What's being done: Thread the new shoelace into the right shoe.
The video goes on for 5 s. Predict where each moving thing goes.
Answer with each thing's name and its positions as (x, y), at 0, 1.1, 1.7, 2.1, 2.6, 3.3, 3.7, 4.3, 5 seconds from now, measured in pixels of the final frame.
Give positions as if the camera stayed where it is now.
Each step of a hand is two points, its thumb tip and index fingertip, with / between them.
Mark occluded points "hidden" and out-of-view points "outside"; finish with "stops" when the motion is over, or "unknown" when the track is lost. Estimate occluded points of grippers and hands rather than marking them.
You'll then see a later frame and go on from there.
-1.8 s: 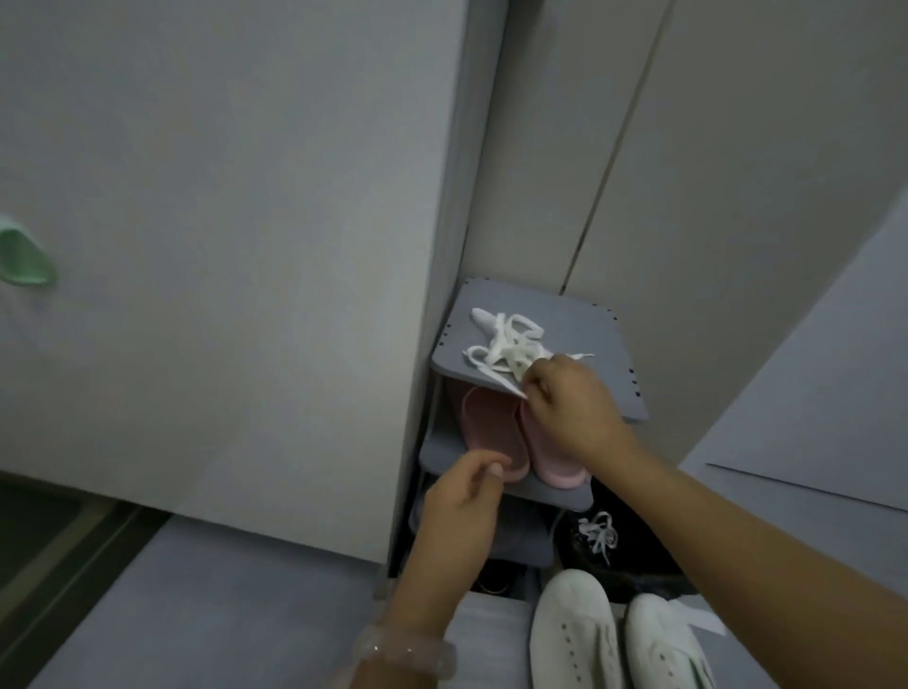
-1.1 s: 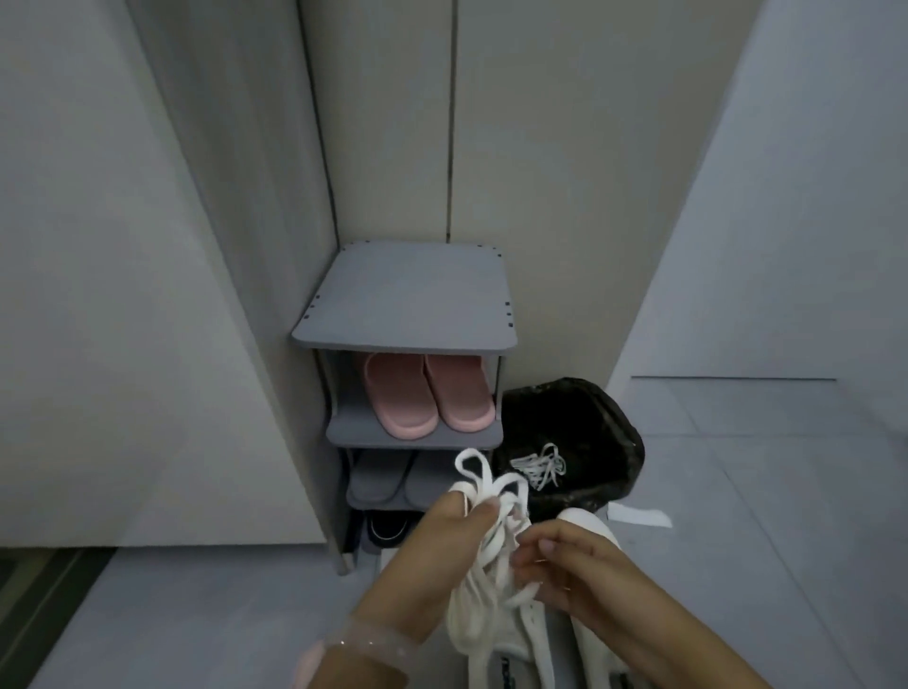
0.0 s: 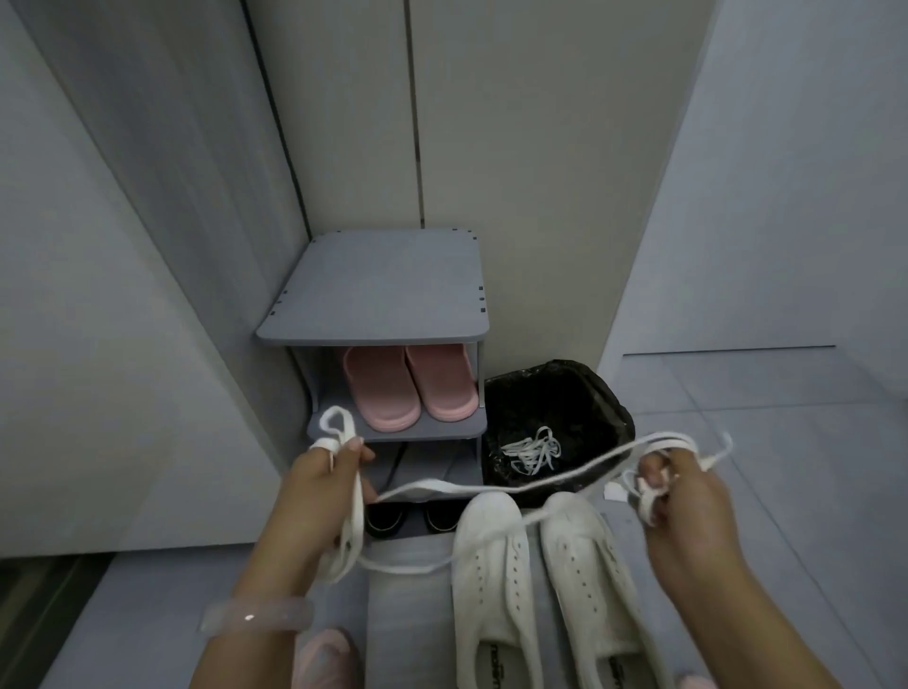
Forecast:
white flat shoelace: (345, 490) (357, 485) (465, 546) (440, 599) (402, 590) (418, 613) (435, 578) (354, 479) (485, 530)
white flat shoelace: (631, 466) (535, 559) (505, 578) (512, 531) (579, 564) (490, 578) (557, 480) (634, 488) (522, 506)
left hand: (351, 431)/(373, 460) (366, 410)/(388, 447) (480, 494)/(504, 517) (439, 483)/(468, 500) (278, 494)/(304, 507) (413, 598)/(418, 590) (430, 567)/(429, 584) (327, 419)/(354, 426) (468, 540)/(467, 506)
right hand: (660, 441)/(648, 452) (550, 548)/(546, 523) (506, 500)/(481, 474) (554, 460)/(549, 465) (703, 424)/(706, 413) (504, 577)/(494, 565) (605, 438)/(613, 467) (725, 420)/(734, 433) (534, 504)/(519, 474)

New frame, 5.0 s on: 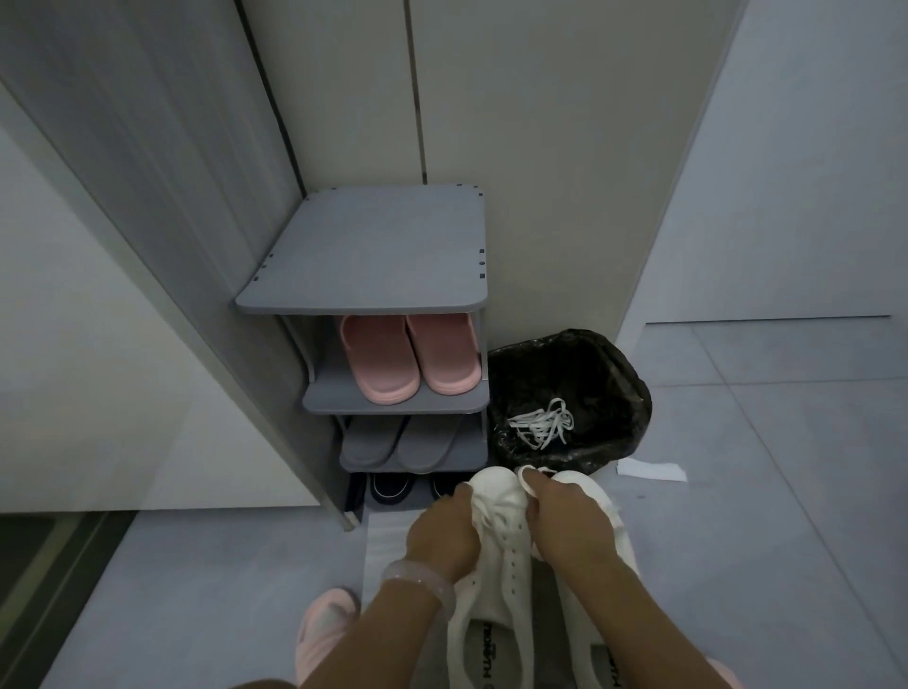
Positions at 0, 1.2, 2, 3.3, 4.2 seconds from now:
white flat shoelace: (482, 509) (307, 479) (373, 494) (412, 239) (412, 239)
white flat shoelace: (522, 486) (538, 562) (622, 560) (606, 486) (475, 473)
left hand: (465, 517)/(466, 482) (261, 432)/(273, 439) (355, 440)/(376, 456) (535, 552)/(544, 483) (344, 423)/(359, 441)
right hand: (535, 485)/(521, 452) (552, 591)/(577, 617) (670, 499)/(674, 543) (616, 430)/(573, 448) (628, 425)/(597, 449)

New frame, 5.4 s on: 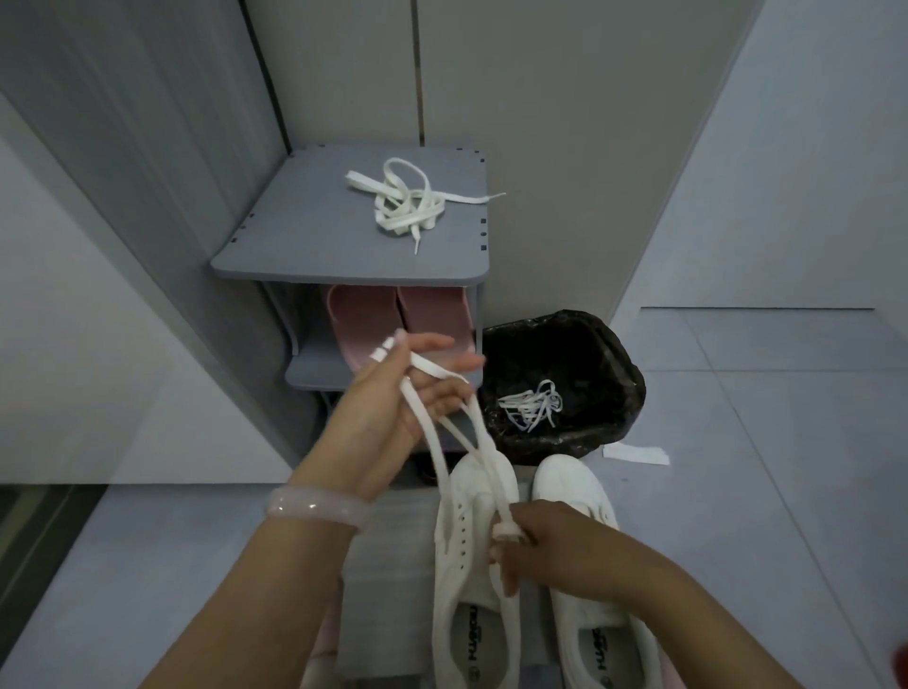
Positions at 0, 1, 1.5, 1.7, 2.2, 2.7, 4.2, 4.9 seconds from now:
white flat shoelace: (468, 405) (477, 501) (561, 426) (563, 424) (462, 446) (513, 453) (518, 439) (470, 421)
left hand: (406, 329)/(454, 347) (412, 412)/(420, 456) (409, 399)/(415, 349) (437, 421)/(465, 387) (461, 410)/(458, 368) (498, 471)/(509, 466) (513, 430)/(542, 438) (454, 391)/(479, 396)
right hand: (489, 543)/(487, 555) (559, 439)/(547, 460) (617, 402)/(591, 381) (572, 440)/(551, 399) (456, 497)/(444, 512) (507, 425)/(479, 427) (539, 424)/(522, 385) (524, 439)/(513, 456)

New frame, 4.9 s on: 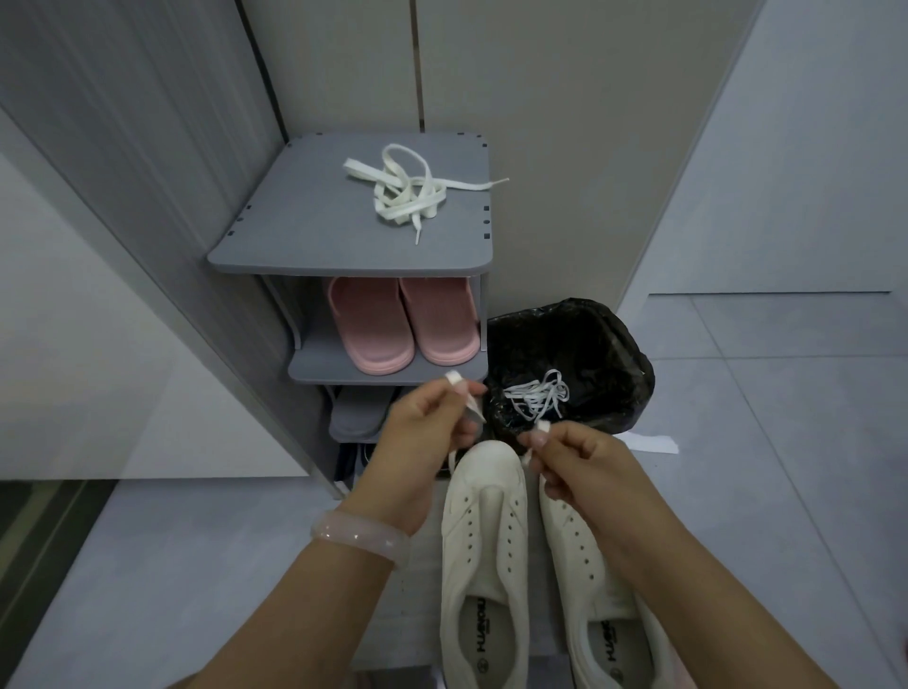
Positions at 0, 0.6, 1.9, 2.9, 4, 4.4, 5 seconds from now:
white flat shoelace: (475, 415) (528, 484) (490, 493) (491, 532) (460, 512) (455, 518) (469, 498)
white canvas sneaker: (484, 565) (484, 565) (488, 576) (473, 643) (499, 625) (506, 614) (505, 615)
left hand: (459, 384)/(484, 389) (483, 494)/(485, 500) (508, 501)/(514, 515) (494, 541)/(491, 561) (459, 480)/(487, 516) (455, 532)/(469, 537) (470, 517)/(476, 523)
right hand: (531, 433)/(520, 450) (557, 501)/(548, 502) (528, 486)/(528, 494) (482, 574)/(494, 563) (527, 514)/(510, 524) (515, 524)/(495, 512) (512, 536)/(492, 515)

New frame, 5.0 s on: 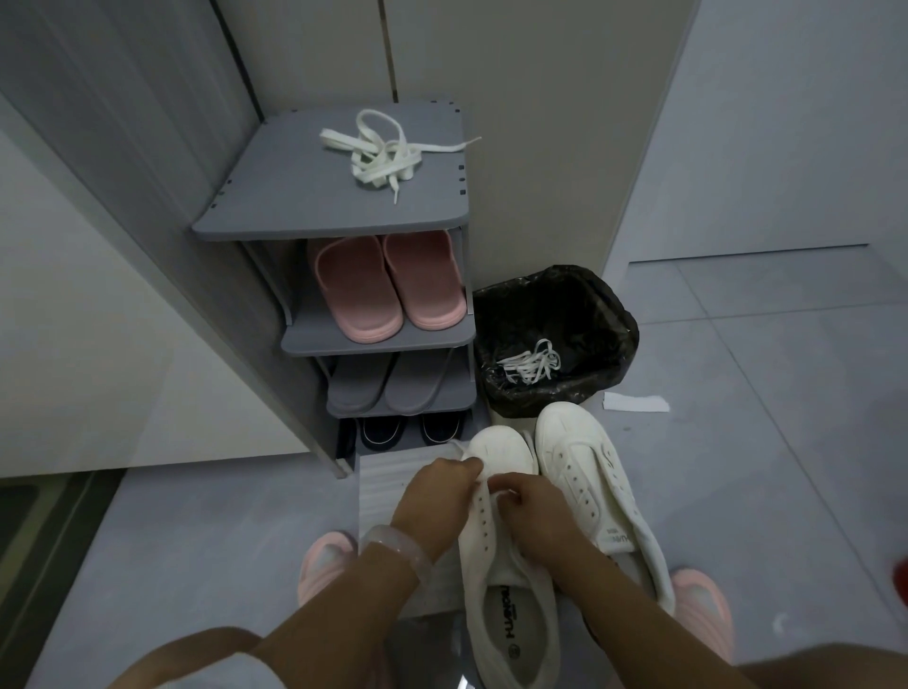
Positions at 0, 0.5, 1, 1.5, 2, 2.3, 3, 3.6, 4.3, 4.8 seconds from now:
white flat shoelace: (465, 453) (467, 458) (485, 484) (496, 475) (517, 456) (505, 446) (504, 449) (515, 461) (516, 456) (508, 475)
left hand: (467, 470)/(474, 476) (483, 480)/(472, 491) (501, 496)/(471, 471) (488, 488)/(477, 460) (526, 449)/(546, 464) (508, 439)/(537, 461) (522, 468)/(549, 459) (529, 464)/(548, 485) (524, 473)/(544, 484) (522, 562)/(537, 515)
right hand: (509, 484)/(488, 469) (496, 487)/(483, 476) (508, 489)/(500, 506) (508, 457)/(496, 480) (537, 425)/(519, 428) (547, 433)/(532, 418) (520, 449)/(510, 448) (527, 447)/(503, 453) (514, 456)/(496, 454) (532, 445)/(509, 457)

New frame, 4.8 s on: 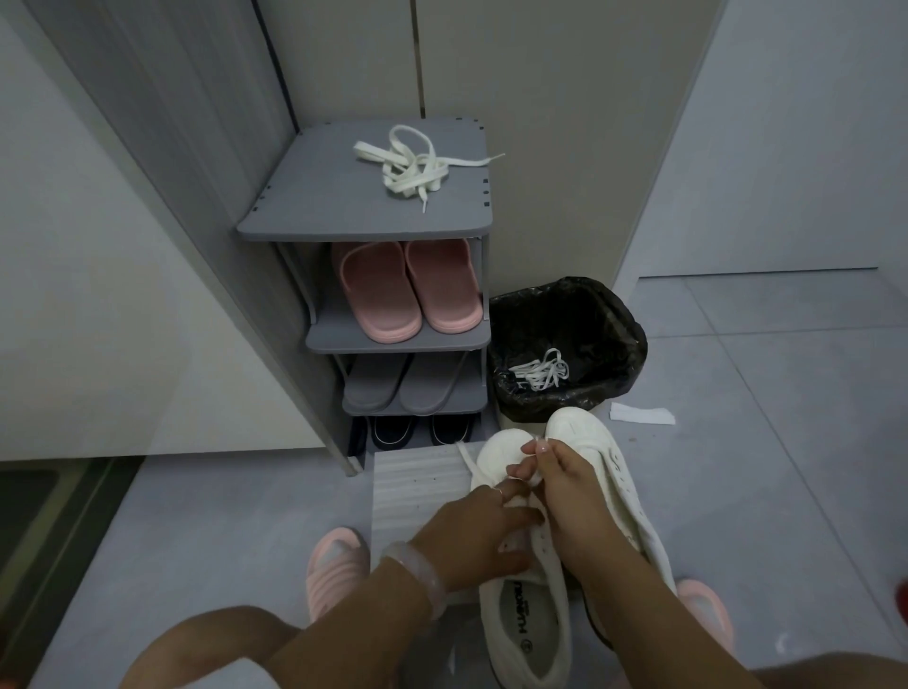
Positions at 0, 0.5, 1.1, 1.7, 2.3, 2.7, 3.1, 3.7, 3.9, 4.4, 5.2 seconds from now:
white flat shoelace: (519, 472) (498, 467) (491, 466) (489, 427) (513, 441) (499, 471) (493, 466) (499, 405) (498, 417) (497, 479) (469, 469)
white canvas sneaker: (521, 554) (504, 553) (480, 544) (483, 540) (484, 542) (481, 542) (483, 542) (485, 539) (485, 539) (483, 540) (486, 524)
left hand: (530, 555)/(545, 512) (472, 534)/(516, 507) (464, 520)/(476, 500) (485, 546)/(507, 491) (509, 476)/(503, 453) (489, 450)/(499, 449) (488, 530)/(507, 506) (499, 502)/(497, 492) (498, 454)/(492, 436) (478, 441)/(501, 428) (462, 398)/(478, 393)
right hand: (542, 445)/(521, 455) (516, 434)/(502, 437) (522, 435)/(508, 438) (513, 354)/(491, 367) (545, 345)/(525, 350) (476, 485)/(463, 472) (487, 446)/(480, 481) (520, 327)/(512, 383) (484, 351)/(482, 406) (479, 477)/(471, 458) (477, 485)/(467, 484)

